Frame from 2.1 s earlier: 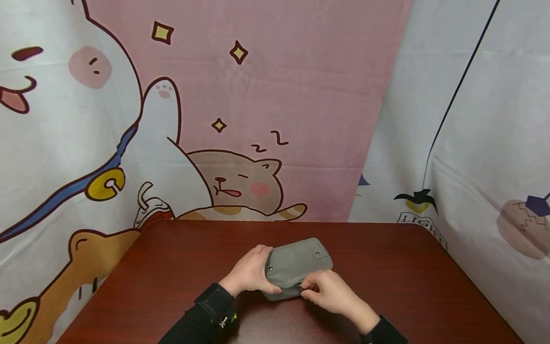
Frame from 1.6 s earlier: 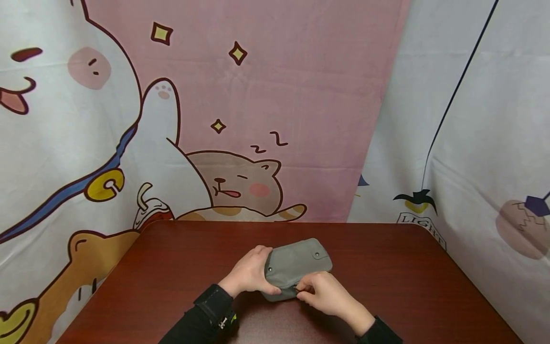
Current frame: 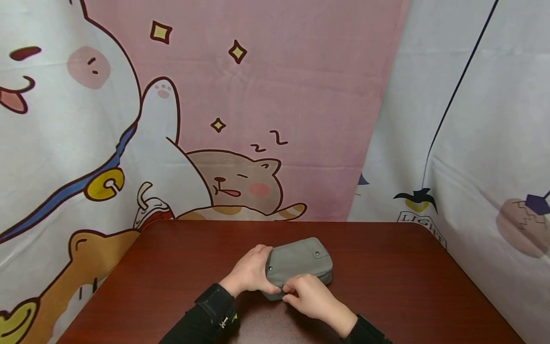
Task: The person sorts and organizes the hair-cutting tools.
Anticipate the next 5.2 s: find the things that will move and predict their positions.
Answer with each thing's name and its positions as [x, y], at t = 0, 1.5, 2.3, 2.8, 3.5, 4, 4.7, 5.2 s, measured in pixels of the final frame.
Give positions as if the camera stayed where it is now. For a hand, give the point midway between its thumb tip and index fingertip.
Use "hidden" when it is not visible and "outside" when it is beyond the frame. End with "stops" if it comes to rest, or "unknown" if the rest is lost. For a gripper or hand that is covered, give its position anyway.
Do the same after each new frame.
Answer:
left hand: [278, 269] [279, 270] [279, 271] [279, 270] [277, 269] [271, 270] [272, 280] [273, 279]
right hand: [285, 299] [297, 267] [292, 268] [290, 267] [291, 267] [294, 265] [299, 261] [300, 261]

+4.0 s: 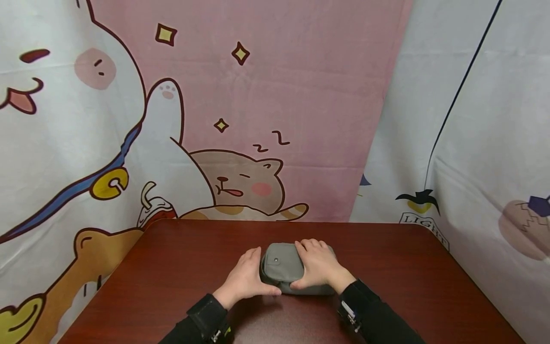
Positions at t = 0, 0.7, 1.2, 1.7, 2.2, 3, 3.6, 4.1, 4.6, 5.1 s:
left hand: [272, 270] [273, 279] stops

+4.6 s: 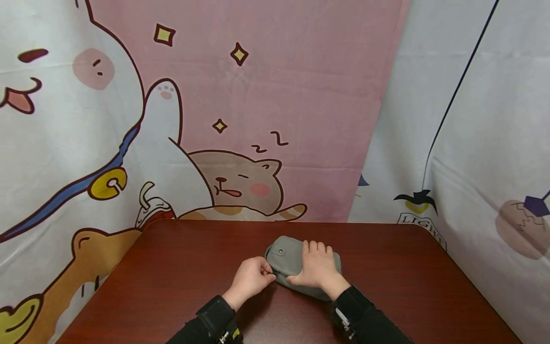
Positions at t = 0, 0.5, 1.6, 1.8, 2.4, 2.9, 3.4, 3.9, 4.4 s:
left hand: [275, 278] [274, 277] [272, 275] [272, 275] [264, 272] [262, 274] [261, 276] stops

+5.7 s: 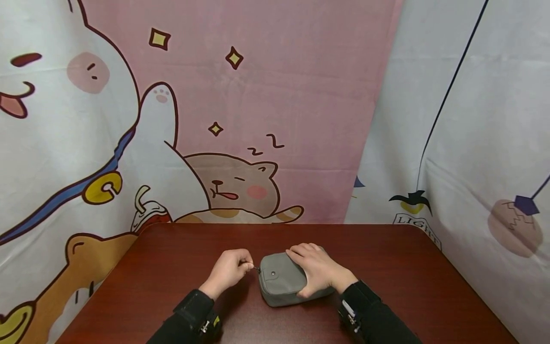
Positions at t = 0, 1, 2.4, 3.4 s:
grey zippered pouch: [297, 277] [297, 278] [295, 274] [289, 263]
left hand: [254, 268] [260, 255] [255, 261] [253, 274]
right hand: [294, 274] [294, 275] [292, 271] [285, 261]

